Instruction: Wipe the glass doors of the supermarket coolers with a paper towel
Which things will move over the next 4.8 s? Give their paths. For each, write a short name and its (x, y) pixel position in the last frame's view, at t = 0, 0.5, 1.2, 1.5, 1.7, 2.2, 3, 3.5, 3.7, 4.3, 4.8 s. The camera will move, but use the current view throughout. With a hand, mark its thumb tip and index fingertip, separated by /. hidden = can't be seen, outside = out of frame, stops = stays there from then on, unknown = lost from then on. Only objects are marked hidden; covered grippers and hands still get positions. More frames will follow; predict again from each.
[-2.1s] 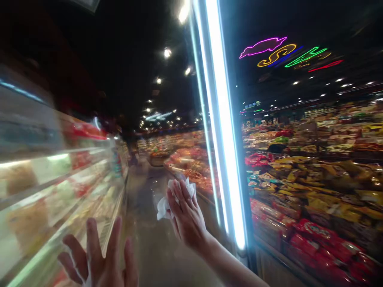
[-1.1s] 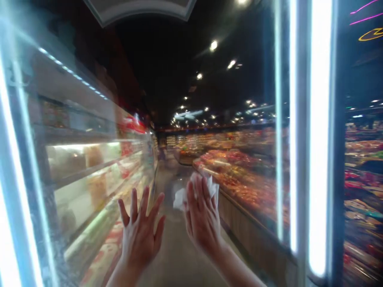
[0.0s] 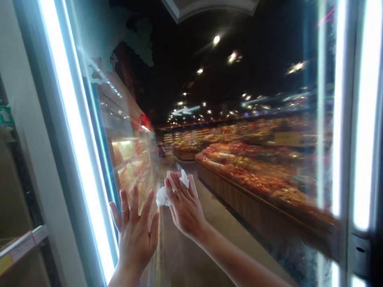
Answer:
white paper towel: (172, 188) (214, 179) (290, 183) (283, 182) (278, 149) (226, 138) (131, 155) (176, 95) (185, 116) outside outside
left hand: (153, 214)/(152, 194) (183, 202)/(182, 182) (239, 191)/(251, 170) (242, 191)/(252, 171) (231, 189)/(242, 168) (171, 170)/(172, 149) (131, 169)/(123, 146) (153, 139)/(150, 110) (169, 123)/(172, 92) (221, 57)/(216, 31) (184, 37)/(174, 14)
right hand: (171, 194)/(166, 175) (209, 182)/(212, 162) (278, 181)/(290, 162) (275, 183)/(284, 164) (265, 168)/(281, 147) (218, 155)/(216, 133) (137, 156)/(120, 152) (177, 112)/(161, 94) (190, 109)/(175, 92) (281, 15)/(263, 2) outside

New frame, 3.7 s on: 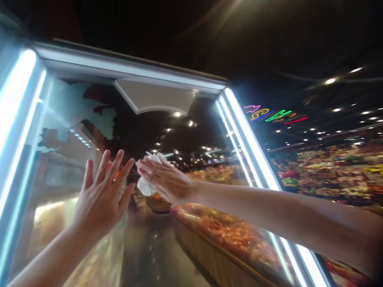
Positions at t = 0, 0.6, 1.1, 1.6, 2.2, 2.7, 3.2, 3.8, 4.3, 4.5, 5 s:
white paper towel: (150, 175) (217, 108) (173, 101) (130, 95) (103, 109) (152, 169) (206, 157) (252, 224) (227, 226) (216, 264) outside
left hand: (131, 184)/(134, 157) (176, 133)/(172, 117) (149, 118)/(143, 104) (92, 122)/(87, 106) (84, 138)/(75, 122) (134, 186)/(131, 163) (178, 217)/(171, 188) (210, 244)/(206, 212) outside/(177, 268) outside/(147, 280) outside
right hand: (155, 169)/(141, 153) (208, 115)/(197, 108) (174, 103)/(167, 98) (121, 106)/(115, 91) (98, 123)/(92, 106) (152, 168)/(147, 149) (201, 178)/(202, 157) (237, 217)/(241, 194) (220, 253)/(226, 224) (200, 275)/(204, 242) outside/(138, 266)

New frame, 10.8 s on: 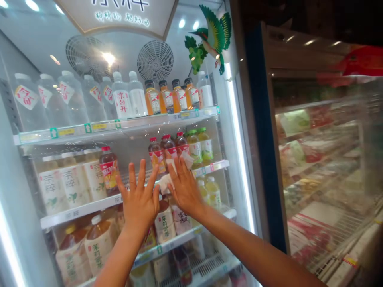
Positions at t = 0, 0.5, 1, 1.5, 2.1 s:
white paper towel: (177, 172) (195, 157) (186, 156) (188, 152) (154, 169)
left hand: (157, 186)/(157, 166) (170, 182)/(170, 163) (168, 182)/(170, 163) (161, 184)/(163, 165) (119, 198)/(114, 178)
right hand: (170, 179)/(173, 159) (184, 177)/(180, 156) (181, 171)/(174, 151) (181, 165)/(175, 146) (144, 187)/(130, 171)

